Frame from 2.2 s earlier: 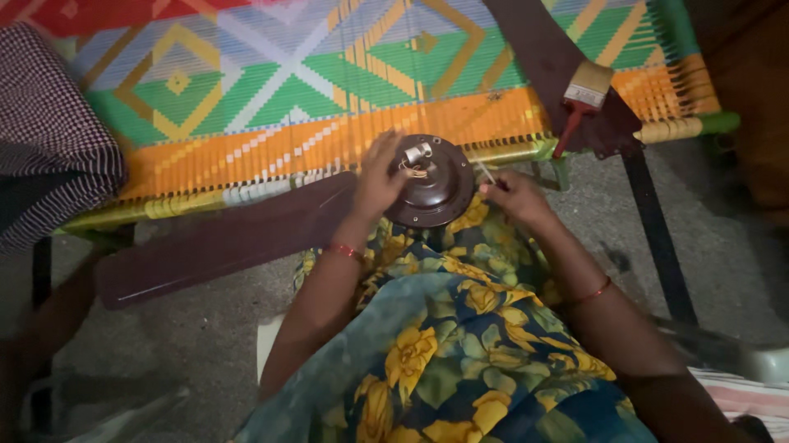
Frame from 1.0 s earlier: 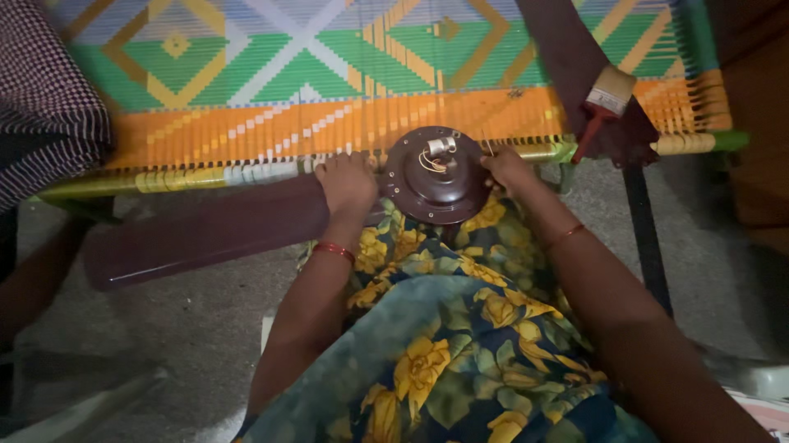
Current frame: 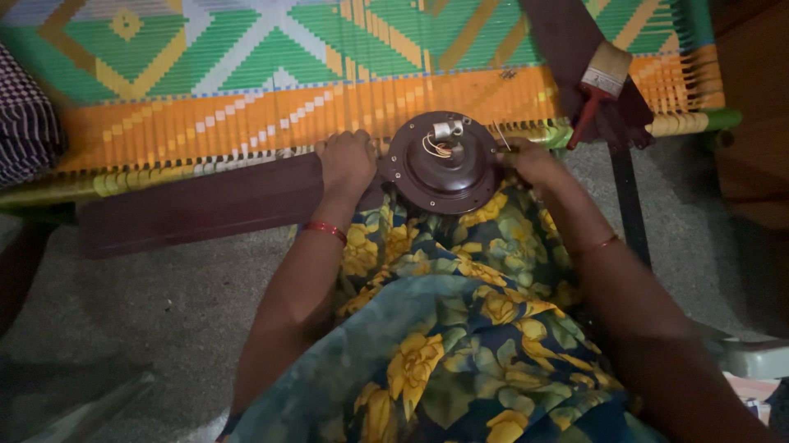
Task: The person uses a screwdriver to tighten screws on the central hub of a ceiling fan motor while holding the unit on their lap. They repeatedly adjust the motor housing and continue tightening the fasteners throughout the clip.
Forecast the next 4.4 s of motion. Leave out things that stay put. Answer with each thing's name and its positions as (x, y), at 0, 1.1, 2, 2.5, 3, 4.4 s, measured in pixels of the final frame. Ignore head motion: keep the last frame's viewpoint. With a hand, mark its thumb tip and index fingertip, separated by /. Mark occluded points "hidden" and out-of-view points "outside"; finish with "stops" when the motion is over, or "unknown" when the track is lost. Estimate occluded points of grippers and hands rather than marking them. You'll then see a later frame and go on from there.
black-handled screwdriver: (509, 148) (544, 135) (580, 93) (539, 124) (538, 122) (526, 124)
left hand: (371, 141)/(367, 144) (380, 142)/(377, 138) (390, 186)/(384, 142) (384, 170)/(382, 144) stops
right hand: (499, 157)/(499, 148) (542, 142)/(547, 113) (613, 83)/(629, 67) (548, 112)/(567, 83) (535, 105)/(559, 82) (532, 119)/(537, 93)

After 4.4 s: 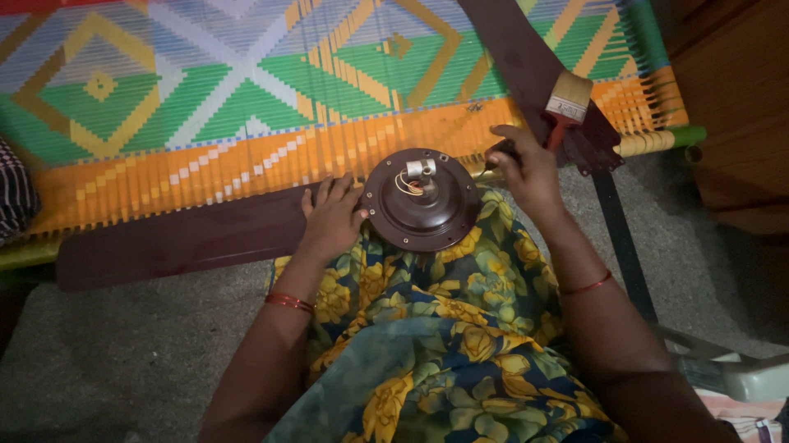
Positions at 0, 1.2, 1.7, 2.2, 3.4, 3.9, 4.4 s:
black-handled screwdriver: (491, 161) (528, 145) (508, 153) (496, 160) (485, 152) (506, 155) (429, 244)
left hand: (366, 211)/(360, 188) (369, 217)/(359, 188) (369, 216)/(357, 189) (372, 217)/(360, 190) (383, 239)/(359, 187) (379, 239)/(359, 185) (407, 216)/(416, 225)
right hand: (495, 156)/(498, 132) (540, 131)/(562, 118) (510, 141)/(526, 122) (500, 147)/(504, 136) (482, 148)/(495, 129) (507, 152)/(516, 144) (418, 283)/(428, 275)

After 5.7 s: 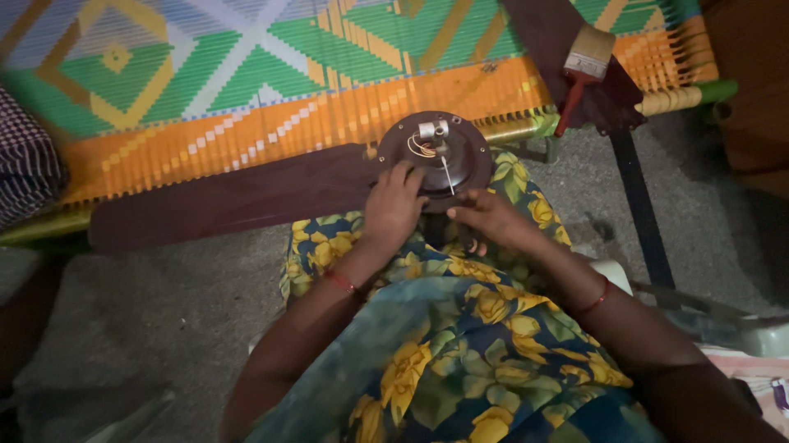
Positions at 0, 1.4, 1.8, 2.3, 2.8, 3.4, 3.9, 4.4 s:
black-handled screwdriver: (457, 207) (457, 204) (456, 205) (456, 205) (455, 197) (455, 193) (477, 176) (472, 181)
left hand: (426, 202)/(421, 170) (426, 204)/(423, 174) (426, 205)/(422, 174) (426, 204)/(423, 172) (422, 132)/(427, 107) (422, 138)/(431, 129) (423, 141)/(426, 136) (423, 141)/(430, 137)
right hand: (451, 214)/(454, 210) (452, 210)/(454, 210) (452, 209)/(453, 211) (450, 210)/(453, 213) (454, 202)/(454, 201) (453, 197)/(451, 195) (477, 179)/(478, 168) (467, 184)/(468, 180)

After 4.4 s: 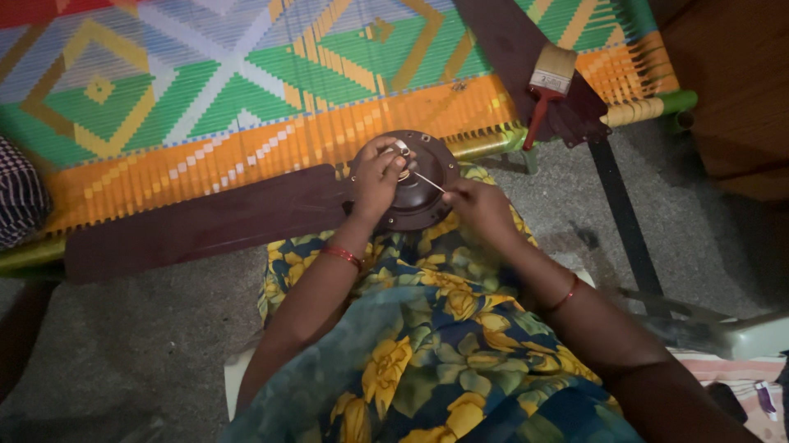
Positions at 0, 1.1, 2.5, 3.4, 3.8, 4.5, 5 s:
black-handled screwdriver: (449, 193) (453, 193) (446, 202) (454, 195) (455, 194) (463, 185) (468, 183)
left hand: (402, 158)/(408, 154) (397, 185)/(397, 153) (397, 169)/(400, 150) (413, 176)/(377, 129) (411, 177)/(379, 130) (375, 162)/(367, 134) (375, 163)/(377, 142)
right hand: (444, 196)/(445, 192) (453, 202)/(453, 192) (449, 194)/(436, 200) (450, 200)/(458, 194) (451, 198)/(453, 189) (461, 195)/(466, 183) (467, 191)/(469, 178)

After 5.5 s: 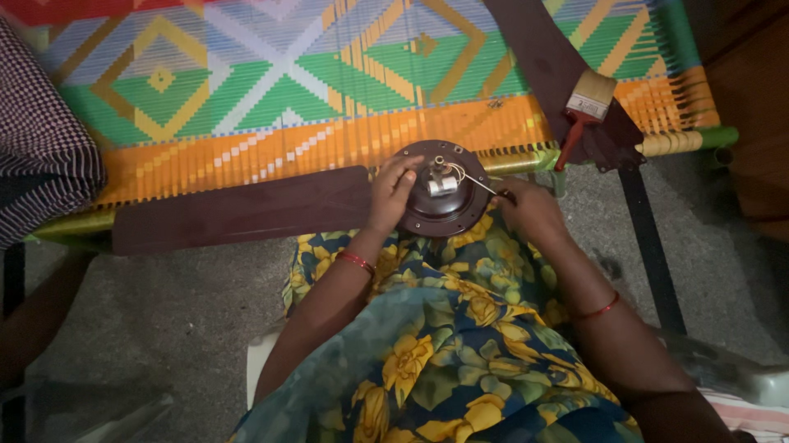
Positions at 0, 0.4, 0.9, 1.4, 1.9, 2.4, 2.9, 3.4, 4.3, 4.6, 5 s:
black-handled screwdriver: (496, 193) (504, 184) (490, 194) (482, 199) (482, 200) (479, 199) (478, 196) (478, 202) (484, 194) stops
left hand: (412, 172)/(419, 158) (417, 177)/(421, 157) (432, 186)/(425, 151) (435, 184)/(440, 157) (434, 184)/(437, 156) (435, 187)/(438, 157) (435, 186)/(438, 156) (435, 185)/(438, 156) (429, 188)/(424, 150) stops
right hand: (494, 201)/(496, 190) (500, 191)/(507, 181) (488, 199)/(494, 188) (481, 206)/(478, 187) (479, 206)/(476, 191) (483, 205)/(480, 195) (482, 204)/(479, 193) (477, 198)/(464, 199) (484, 205)/(483, 188) (484, 203)/(484, 189) (485, 198)/(482, 190)

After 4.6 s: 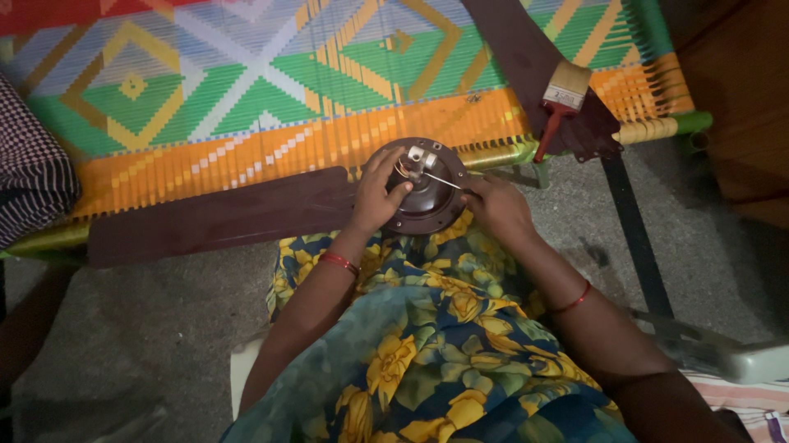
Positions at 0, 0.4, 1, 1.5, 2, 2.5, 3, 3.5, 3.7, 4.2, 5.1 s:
black-handled screwdriver: (462, 188) (462, 189) (462, 186) (459, 189) (458, 189) (459, 188) (471, 180) (468, 179) (460, 176) (458, 171) (463, 166)
left hand: (412, 184)/(401, 148) (412, 183)/(400, 148) (412, 183)/(402, 144) (411, 183)/(393, 137) (411, 181)/(392, 134) (410, 181)/(390, 134) (415, 183)/(398, 137) (418, 182)/(409, 143) (419, 182)/(408, 146) (418, 182)/(407, 142) (392, 165)/(395, 152)
right hand: (463, 198)/(463, 184) (464, 193)/(461, 185) (459, 196)/(463, 183) (455, 197)/(458, 191) (459, 194)/(460, 187) (455, 201)/(461, 187) (468, 189)/(475, 177) (464, 187)/(467, 172) (459, 186)/(460, 168) (462, 185)/(462, 161) (467, 181)/(466, 161)

